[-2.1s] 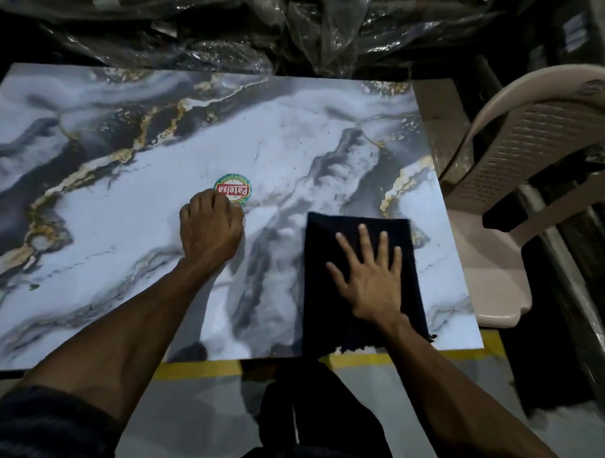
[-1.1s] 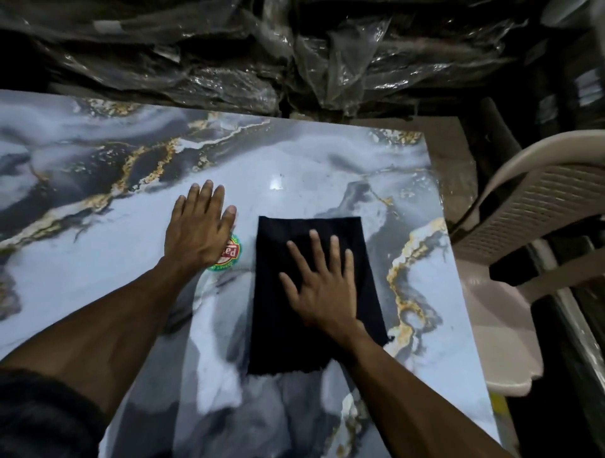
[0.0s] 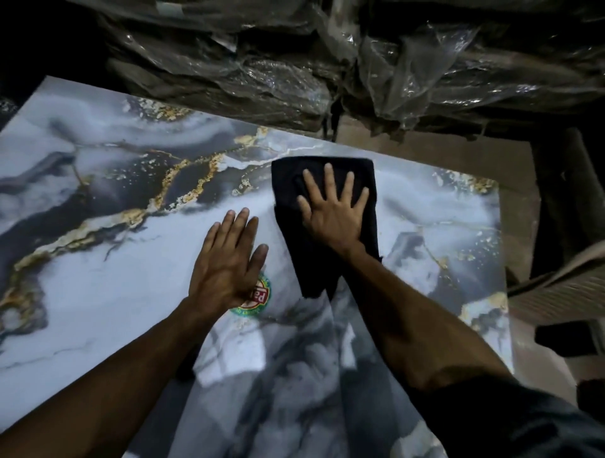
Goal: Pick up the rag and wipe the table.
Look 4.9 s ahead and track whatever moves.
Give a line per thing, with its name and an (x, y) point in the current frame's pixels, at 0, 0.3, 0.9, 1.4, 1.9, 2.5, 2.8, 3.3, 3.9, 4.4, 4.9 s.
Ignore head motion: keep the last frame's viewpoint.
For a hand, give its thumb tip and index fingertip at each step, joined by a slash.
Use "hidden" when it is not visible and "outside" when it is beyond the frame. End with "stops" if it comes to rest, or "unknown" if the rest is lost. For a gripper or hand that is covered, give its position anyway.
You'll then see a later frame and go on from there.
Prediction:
dark navy rag: (325, 222) (359, 266) (324, 167) (351, 267) (297, 173) (371, 245) (275, 261) (366, 318) (235, 442) (315, 412) outside
left hand: (262, 244)/(252, 222) (240, 228)/(230, 210) (223, 196)/(216, 173) (219, 189)/(214, 173) (211, 195)/(212, 170) (214, 199)/(216, 171) (211, 193)/(215, 171) (212, 194)/(216, 171) (165, 294)/(174, 253) (76, 406)/(87, 351) (63, 403)/(82, 358)
right hand: (300, 203)/(307, 182) (333, 244)/(342, 218) (305, 148)/(321, 130) (315, 246)/(339, 225) (273, 155)/(285, 137) (347, 221)/(369, 205) (252, 240)/(267, 222) (339, 285)/(363, 265) (199, 421)/(220, 380) (284, 385)/(317, 356) outside/(262, 440)

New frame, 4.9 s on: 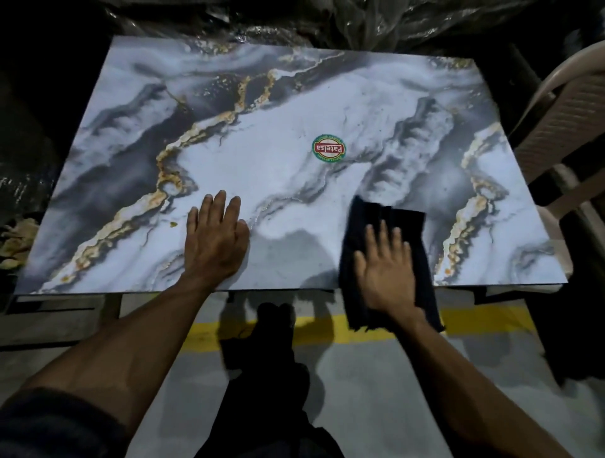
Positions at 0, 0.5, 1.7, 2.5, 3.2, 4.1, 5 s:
dark navy rag: (388, 267) (339, 196) (314, 270) (264, 183) (355, 146) (342, 132) (331, 88)
left hand: (237, 223)/(232, 204) (239, 220)/(231, 203) (182, 148)/(176, 131) (182, 146)/(178, 130) (170, 117)/(162, 100) stops
right hand: (357, 256)/(370, 235) (303, 187)/(324, 162) (281, 256)/(302, 232) (231, 173)/(245, 151) (323, 132)/(347, 119) (313, 119)/(332, 109) (304, 79)/(322, 71)

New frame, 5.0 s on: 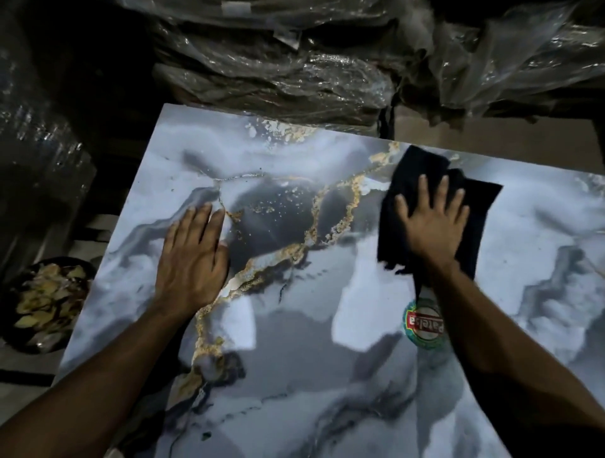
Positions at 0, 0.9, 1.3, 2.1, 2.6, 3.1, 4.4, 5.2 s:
dark navy rag: (435, 215) (371, 238) (297, 155) (254, 250) (261, 197) (301, 234) outside (313, 333)
left hand: (221, 243)/(217, 211) (144, 214)/(119, 183) (150, 211)/(129, 181) (123, 203)/(129, 197) (130, 200)/(136, 202) (128, 197)/(136, 206) (103, 368)/(85, 333) (105, 360)/(85, 330)
right hand: (400, 200)/(423, 182) (329, 227)/(348, 201) (264, 145)/(282, 119) (221, 246)/(230, 215) (215, 178)/(242, 151) (262, 217)/(283, 191) (297, 442)/(317, 394) (275, 329)/(286, 286)

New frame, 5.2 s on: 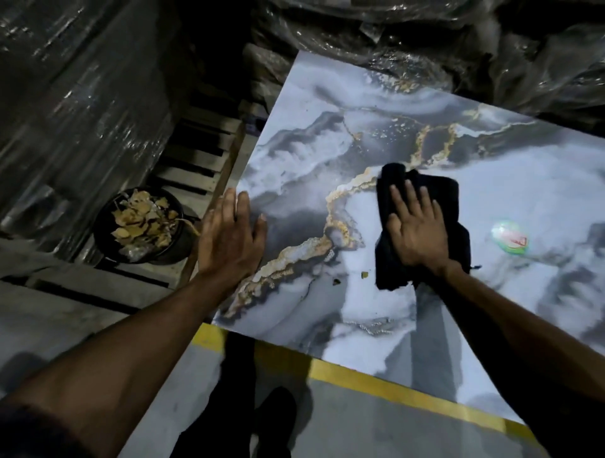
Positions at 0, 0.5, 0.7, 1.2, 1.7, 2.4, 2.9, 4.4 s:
dark navy rag: (421, 227) (345, 302) (271, 315) (163, 348) (384, 323) (385, 317) (411, 348) (319, 300)
left hand: (259, 217)/(239, 197) (241, 227)/(244, 222) (205, 194)/(213, 185) (183, 175)/(196, 178) (194, 241)/(191, 253) (195, 247)/(199, 260) (241, 214)/(239, 204) (252, 221)/(245, 201)
right hand: (392, 217)/(395, 194) (314, 287)/(321, 250) (241, 304)/(250, 266) (140, 308)/(138, 300) (370, 296)/(394, 282) (374, 288)/(411, 283) (409, 321)/(445, 319) (301, 278)/(328, 258)

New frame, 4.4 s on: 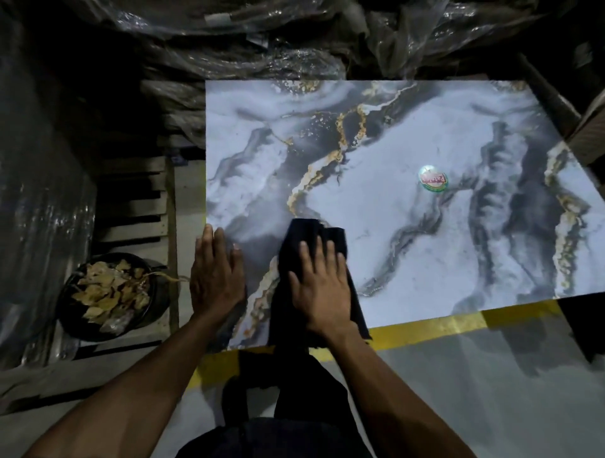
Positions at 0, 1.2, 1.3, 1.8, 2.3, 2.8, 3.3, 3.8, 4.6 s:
dark navy rag: (315, 285) (302, 137) (280, 130) (285, 163) (237, 98) (236, 188) (244, 314) (275, 425) (423, 454)
left hand: (234, 246)/(217, 231) (232, 242)/(210, 233) (231, 241)/(210, 232) (234, 248)/(208, 230) (235, 248)/(210, 222) (215, 256)/(207, 247) (173, 347)/(169, 332) (157, 413)/(159, 382) (355, 399)/(361, 395)
right hand: (293, 275)/(307, 250) (282, 126)/(297, 106) (258, 121)/(269, 100) (261, 159)/(266, 137) (215, 95)/(217, 75) (204, 191)/(203, 183) (208, 346)/(202, 317) (262, 412)/(230, 415) (435, 414)/(407, 385)

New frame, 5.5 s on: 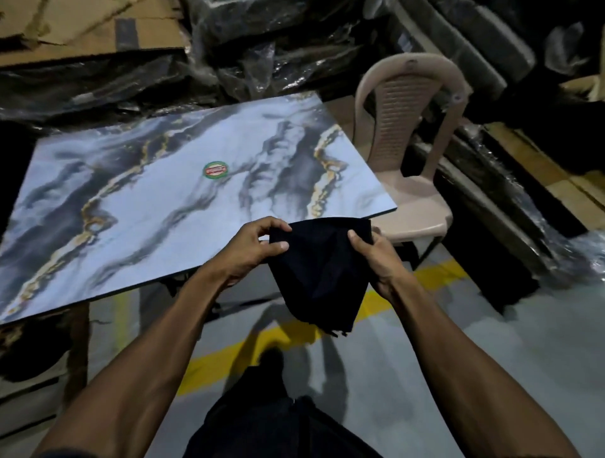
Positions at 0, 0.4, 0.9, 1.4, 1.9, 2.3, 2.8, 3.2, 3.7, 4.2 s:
dark navy rag: (321, 269) (370, 215) (417, 166) (469, 138) (482, 143) (476, 138) (454, 147) (444, 143) (437, 143) (422, 177)
left hand: (287, 245)/(290, 235) (335, 183)/(334, 181) (394, 129)/(394, 125) (463, 118)/(455, 109) (473, 101)/(469, 107) (458, 139)/(442, 117) (445, 141)/(436, 115) (432, 138)/(437, 129) (437, 136)/(420, 129) (412, 180)/(411, 174)
right hand: (345, 235)/(340, 232) (411, 190)/(405, 193) (463, 141)/(463, 145) (482, 117)/(471, 122) (490, 119)/(480, 120) (495, 108)/(486, 106) (466, 136)/(469, 111) (455, 140)/(451, 129) (445, 128)/(449, 123) (426, 177)/(430, 170)

